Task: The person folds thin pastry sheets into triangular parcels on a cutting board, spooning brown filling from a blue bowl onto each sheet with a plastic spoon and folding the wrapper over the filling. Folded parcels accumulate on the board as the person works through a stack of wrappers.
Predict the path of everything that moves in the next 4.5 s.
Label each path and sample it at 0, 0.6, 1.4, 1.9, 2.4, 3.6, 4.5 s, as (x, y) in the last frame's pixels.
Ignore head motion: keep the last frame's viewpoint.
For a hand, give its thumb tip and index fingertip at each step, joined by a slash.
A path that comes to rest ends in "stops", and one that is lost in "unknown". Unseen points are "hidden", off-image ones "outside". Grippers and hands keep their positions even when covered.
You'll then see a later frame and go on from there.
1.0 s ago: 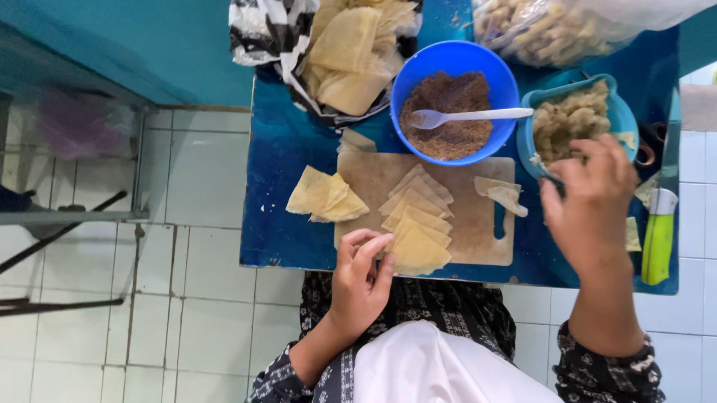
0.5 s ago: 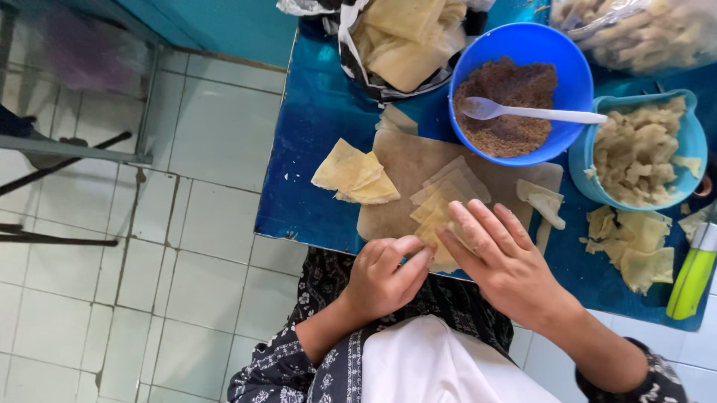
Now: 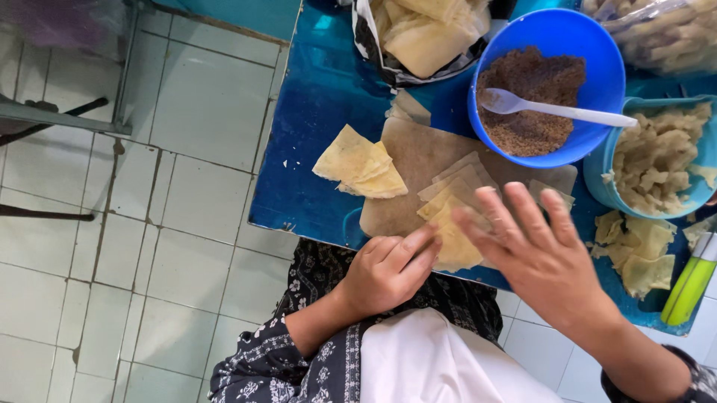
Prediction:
torn pastry scrap: (544, 193) (544, 193) (544, 193) (544, 193) (544, 193) (564, 206) (651, 182)
triangular pastry sheet: (456, 245) (456, 245) (456, 245) (456, 245) (456, 245) (456, 245) (491, 246)
left hand: (429, 257)/(437, 240) (426, 261)/(438, 241) (428, 260)/(437, 239) (429, 260)/(438, 238) (425, 258)/(437, 236) (418, 215)/(414, 208) (424, 218)/(414, 216)
right hand: (499, 237)/(457, 207) (498, 231)/(453, 188) (506, 222)/(471, 178) (505, 206)/(471, 156) (600, 232)/(601, 177) (579, 201)/(628, 173) (513, 271)/(500, 245)

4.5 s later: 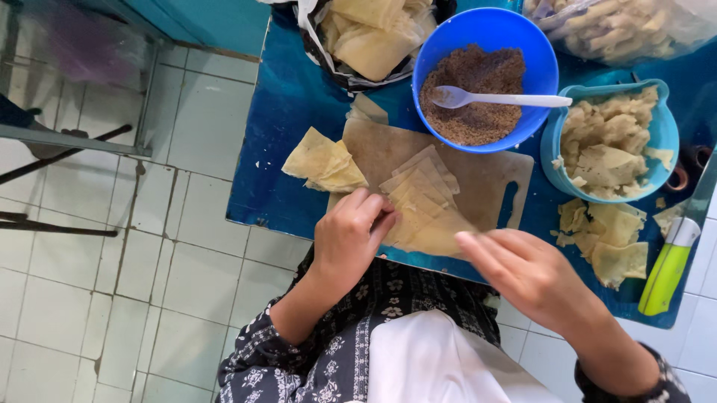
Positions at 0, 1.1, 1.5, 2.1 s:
white plastic spoon: (501, 100) (469, 88) (486, 94) (544, 247)
triangular pastry sheet: (446, 234) (482, 238) stops
left hand: (396, 215)/(386, 213) (439, 238)/(447, 227) (451, 238)/(458, 229) (441, 235)/(445, 213)
right hand: (485, 264)/(463, 235) (460, 88)/(459, 76) (523, 86)/(506, 85) (588, 255)/(568, 246)

